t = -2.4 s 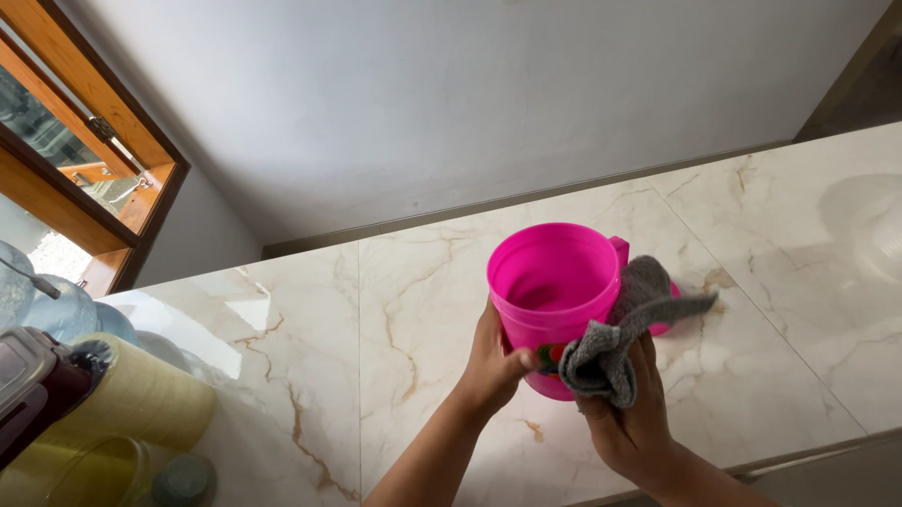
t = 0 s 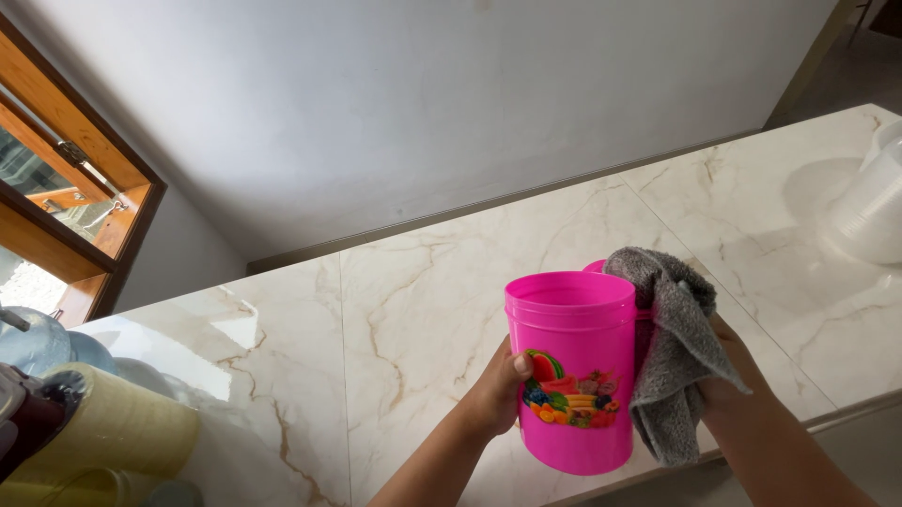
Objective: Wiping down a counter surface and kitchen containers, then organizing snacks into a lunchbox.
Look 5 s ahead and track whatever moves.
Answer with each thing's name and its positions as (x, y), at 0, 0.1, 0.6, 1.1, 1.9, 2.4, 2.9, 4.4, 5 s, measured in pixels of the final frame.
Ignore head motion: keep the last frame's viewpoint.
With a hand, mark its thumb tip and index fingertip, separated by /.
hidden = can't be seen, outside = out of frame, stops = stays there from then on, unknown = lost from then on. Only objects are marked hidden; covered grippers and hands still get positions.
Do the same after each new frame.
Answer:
pink plastic pitcher with fruit sticker: (574, 373) (575, 366) (581, 339) (550, 320) (486, 276) (488, 286) stops
round pink pitcher lid: (626, 310) (626, 310) (626, 310) (626, 310) (611, 340) (602, 358) (585, 364) (567, 357) (502, 241)
grey cleaning cloth: hidden hidden (670, 355) (689, 310) (605, 302) (662, 333) (649, 327) (609, 419) (674, 356)
left hand: (532, 363)/(573, 321) (550, 380)/(571, 316) (596, 411)/(527, 286) (571, 373)/(521, 273) (521, 309)/(424, 251) (586, 370)/(548, 309) (573, 374)/(588, 318) (574, 385)/(583, 316) (540, 287)/(502, 207)

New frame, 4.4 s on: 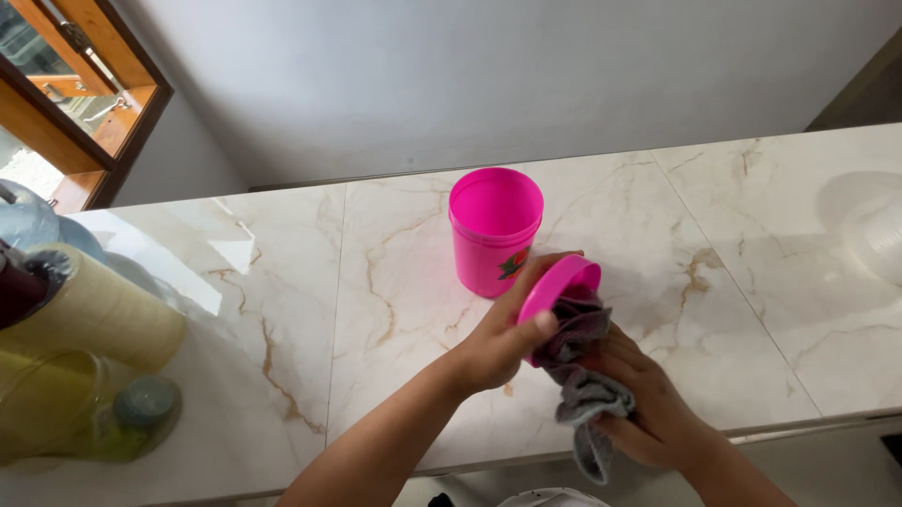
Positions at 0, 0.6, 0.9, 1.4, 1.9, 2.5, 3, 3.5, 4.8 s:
pink plastic pitcher with fruit sticker: (495, 234) (495, 234) (495, 234) (505, 263) (556, 311) (684, 405) outside (768, 239) hidden
round pink pitcher lid: (558, 300) (504, 183) (504, 200) (518, 220) (569, 268) (787, 403) outside (803, 196) hidden
grey cleaning cloth: (585, 373) (660, 329) (662, 336) (657, 341) (686, 381) (686, 381) (686, 381) (596, 330) (256, 373)
left hand: (560, 330)/(580, 269) (542, 240)/(518, 153) (540, 252)/(517, 167) (542, 299)/(539, 168) (556, 365)/(554, 249) (709, 470)/(712, 356) (879, 405)/(866, 263) (601, 393)/(578, 350) outside
right hand: (597, 416)/(570, 358) (638, 353)/(647, 319) (639, 357)/(648, 322) (648, 350)/(664, 304) (562, 333)/(535, 246) outside/(815, 350) outside (772, 243)/(824, 181) (283, 433)/(267, 423)

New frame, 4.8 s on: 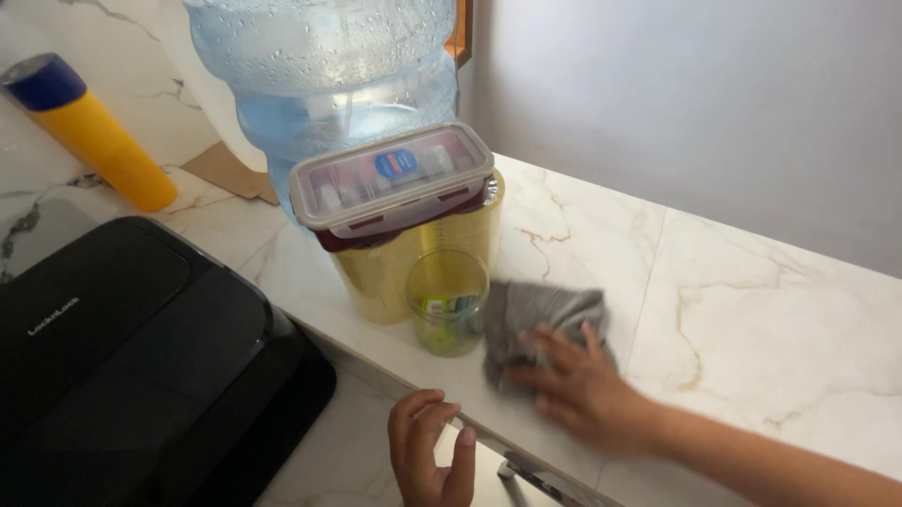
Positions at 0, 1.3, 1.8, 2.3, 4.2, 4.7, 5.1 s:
grey cleaning cloth: (543, 327) (496, 158) (578, 208) hidden outside outside outside
right hand: (548, 392)/(521, 372) (474, 202)/(466, 181) (572, 223)/(570, 197) unknown

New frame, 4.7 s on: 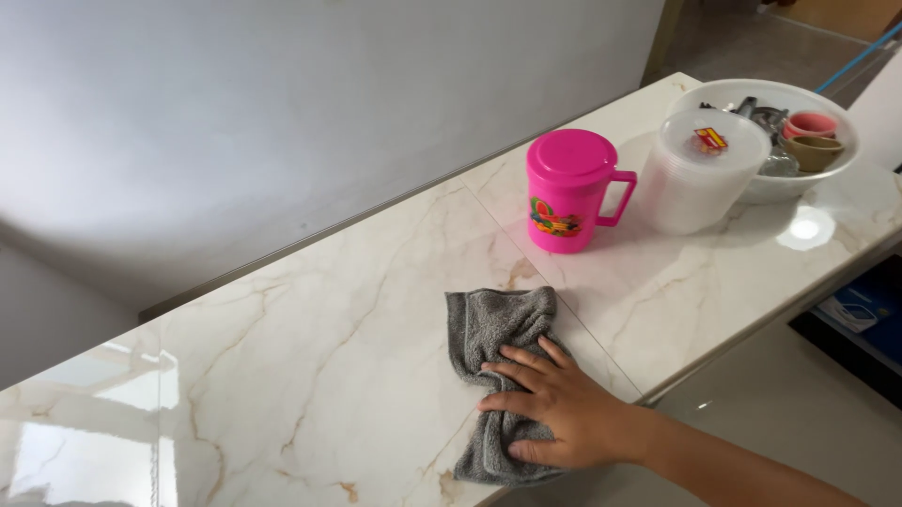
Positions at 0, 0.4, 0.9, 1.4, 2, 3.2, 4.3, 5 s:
grey cleaning cloth: (505, 369) (409, 296) (314, 340) (312, 339) (420, 335) (284, 339) (368, 316) (459, 412)
maroon lunchbox base: hidden hidden outside outside outside (262, 407) (308, 360) (422, 277)
clear lunchbox lid: hidden hidden outside outside outside (277, 409) (187, 403) (187, 403)
right hand: (517, 452)/(485, 406) (387, 352)/(375, 313) (292, 411)/(278, 366) (292, 409)/(279, 366) (445, 379)/(412, 348) (245, 420)/(269, 304) (378, 351)/(355, 308) (473, 452)/(455, 420)

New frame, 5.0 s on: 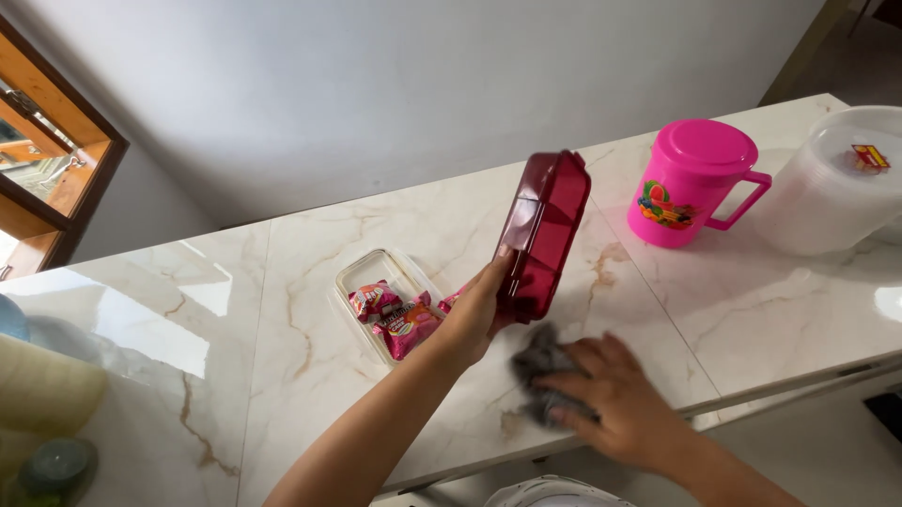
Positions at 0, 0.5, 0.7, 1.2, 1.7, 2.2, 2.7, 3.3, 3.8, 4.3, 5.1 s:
grey cleaning cloth: (547, 377) (630, 318) (451, 428) (479, 319) (705, 251) (550, 168) (405, 199) (508, 160) (594, 343) (693, 298) (772, 282)
maroon lunchbox base: (543, 237) (368, 276) (343, 251) (368, 217) (364, 272) (384, 287) (380, 292) (388, 287) (376, 300) (383, 282) (235, 331)
left hand: (501, 254)/(529, 264) (343, 305)/(372, 289) (311, 286)/(358, 258) (338, 251)/(359, 245) (314, 276)/(370, 257) (337, 294)/(382, 280) (334, 296)/(387, 285) (338, 290)/(397, 284) (332, 305)/(402, 305) (351, 297)/(394, 267) (185, 395)/(222, 335)
right hand: (557, 418)/(541, 384) (615, 355)/(620, 317) (461, 474)/(434, 445) (472, 347)/(470, 317) (697, 274)/(700, 244) (548, 183)/(544, 166) (408, 230)/(399, 214) (485, 173)/(484, 162) (611, 386)/(590, 364) (667, 340)/(667, 316) (731, 320)/(739, 289)

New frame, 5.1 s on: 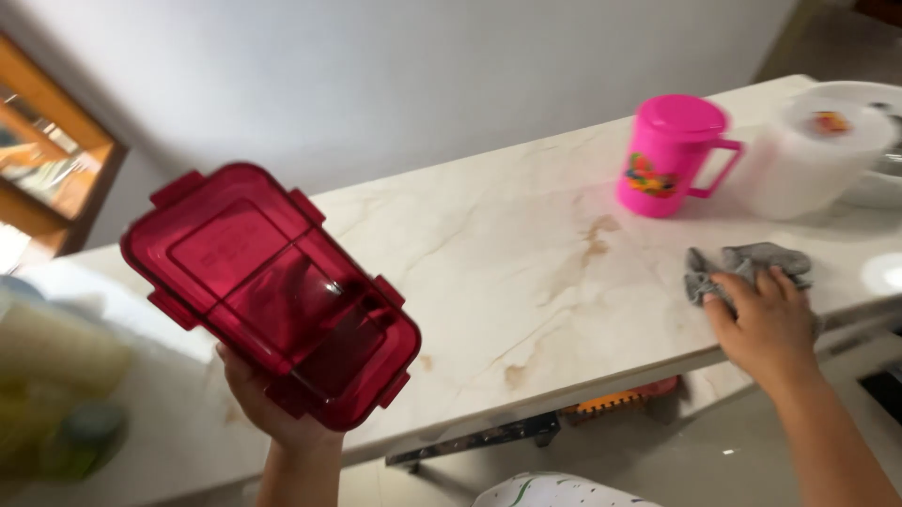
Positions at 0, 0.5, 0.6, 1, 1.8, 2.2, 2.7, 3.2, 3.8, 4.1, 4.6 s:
grey cleaning cloth: (743, 270) (397, 326) (373, 319) (358, 409) (341, 426) (602, 282) (553, 235) (598, 245) (584, 232) (605, 228) (502, 224)
maroon lunchbox base: (272, 294) outside outside outside (164, 506) (415, 349) (533, 231) (563, 223) (563, 260) (566, 267) (451, 193)
left hand: (227, 349)/(260, 298) outside unknown
right hand: (708, 306)/(715, 279) (385, 378)/(373, 352) (354, 362)/(350, 337) (330, 464)/(324, 415) (363, 462)/(348, 445) (605, 289)/(605, 263) (542, 275)/(532, 237) (613, 196)/(593, 230) (563, 267)/(575, 230) (573, 255)/(592, 239) (502, 269)/(507, 207)

